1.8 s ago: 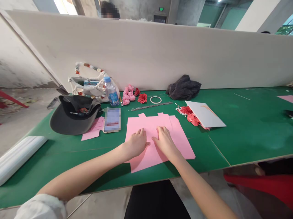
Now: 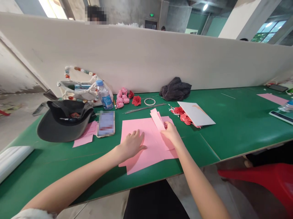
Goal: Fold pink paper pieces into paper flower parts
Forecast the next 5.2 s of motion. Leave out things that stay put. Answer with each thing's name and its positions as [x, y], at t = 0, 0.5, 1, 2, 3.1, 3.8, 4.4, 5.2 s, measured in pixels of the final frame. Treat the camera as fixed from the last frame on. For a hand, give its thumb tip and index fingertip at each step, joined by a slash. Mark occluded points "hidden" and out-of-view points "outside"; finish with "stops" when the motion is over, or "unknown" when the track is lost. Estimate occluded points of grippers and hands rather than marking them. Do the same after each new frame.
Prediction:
pink paper strip: [161, 127] [139, 113] [122, 103] [128, 108] [141, 125] [130, 121] [131, 121] [128, 109]
pink paper strip: [162, 126] [138, 112] [119, 101] [127, 107] hidden [133, 136] stops
pink paper strip: [162, 127] [135, 111] [112, 97] [114, 103] hidden hidden hidden hidden
left hand: [147, 147]/[143, 137] [139, 112]/[146, 112] [134, 110]/[138, 111] [140, 113]/[142, 122] unknown
right hand: [162, 132]/[162, 126] [139, 120]/[137, 115] [120, 108]/[121, 80] [128, 99]/[125, 87] [140, 105]/[141, 107] [136, 100]/[137, 106] [131, 112]/[132, 111] [134, 111]/[127, 108]

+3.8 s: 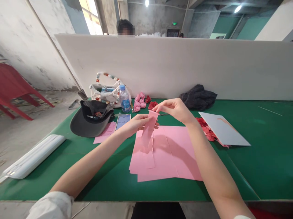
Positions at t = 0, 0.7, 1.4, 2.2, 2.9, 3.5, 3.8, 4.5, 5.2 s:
pink paper strip: [149, 128] [149, 128] [147, 115] [147, 113] [148, 111] stops
left hand: [154, 117]/[157, 121] [152, 114]/[157, 120] [144, 110]/[144, 108] [146, 115]/[148, 107] [145, 110]/[146, 104] [148, 111]/[148, 105] [147, 110]/[148, 104] [145, 111]/[145, 106] [145, 111]/[145, 106]
right hand: [158, 107]/[157, 113] [149, 118]/[150, 116] [152, 117]/[145, 113] [153, 116]/[153, 115] [151, 108]/[148, 100] [151, 108]/[150, 105] stops

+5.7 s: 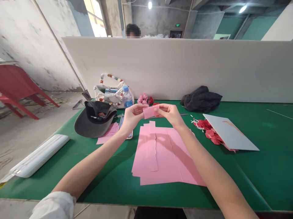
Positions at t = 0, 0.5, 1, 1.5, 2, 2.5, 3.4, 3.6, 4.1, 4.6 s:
right hand: [155, 110]/[153, 107] [155, 110]/[153, 108] [156, 109]/[155, 109] [157, 107]/[156, 107] [157, 109]/[156, 102] [157, 112]/[158, 109] [159, 111]/[160, 109] [158, 112]/[160, 110] [157, 113]/[159, 116] [157, 114]/[159, 115]

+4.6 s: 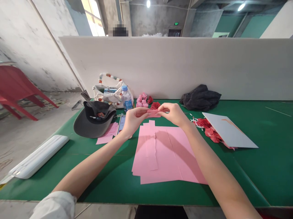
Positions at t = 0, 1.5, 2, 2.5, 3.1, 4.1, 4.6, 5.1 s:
pink paper strip: [152, 113] [150, 114] [149, 112] [149, 112] [154, 119] [165, 135] [169, 138] [169, 139]
left hand: [151, 114]/[150, 111] [148, 111]/[146, 113] [145, 110]/[143, 113] [144, 108]/[143, 112] [153, 119]/[152, 120] [154, 136]/[156, 138] [158, 140]/[162, 138] [158, 141]/[163, 139]
right hand: [156, 113]/[158, 114] [154, 109]/[159, 111] [154, 108]/[156, 111] [155, 107]/[159, 113] [161, 115]/[159, 113] [172, 136]/[171, 133] [174, 137]/[174, 135] [179, 141]/[174, 136]

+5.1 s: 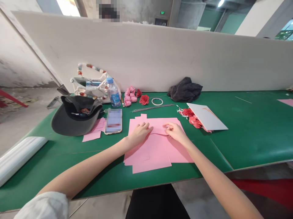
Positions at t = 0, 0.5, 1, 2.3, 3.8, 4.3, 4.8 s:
pink paper strip: [158, 130] [156, 127] [151, 126] [158, 129] [150, 132] [157, 131] [156, 131]
left hand: [147, 133]/[153, 130] [147, 135]/[150, 129] [143, 127]/[148, 127] [144, 132]/[147, 135] [140, 118]/[144, 118] [146, 137]/[146, 132] [138, 132]/[143, 129]
right hand: [167, 131]/[163, 127] [165, 126]/[164, 124] [153, 123]/[153, 127] [163, 129]/[161, 124] [156, 131]/[158, 133] [168, 134]/[169, 129] [167, 134]/[167, 129]

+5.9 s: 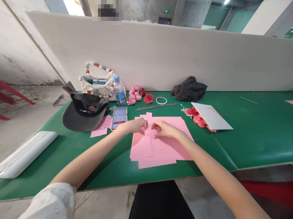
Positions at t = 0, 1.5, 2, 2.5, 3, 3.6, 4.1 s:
pink paper strip: [157, 133] [170, 127] stops
pink paper strip: [148, 136] [147, 119] [146, 118] [146, 121] [147, 109] [147, 104] [146, 105]
left hand: [145, 135]/[146, 130] [150, 116]/[146, 114] [146, 108]/[146, 109] [150, 115]/[149, 116] [146, 114]/[149, 106] [147, 109]/[147, 105] [146, 106]/[144, 106]

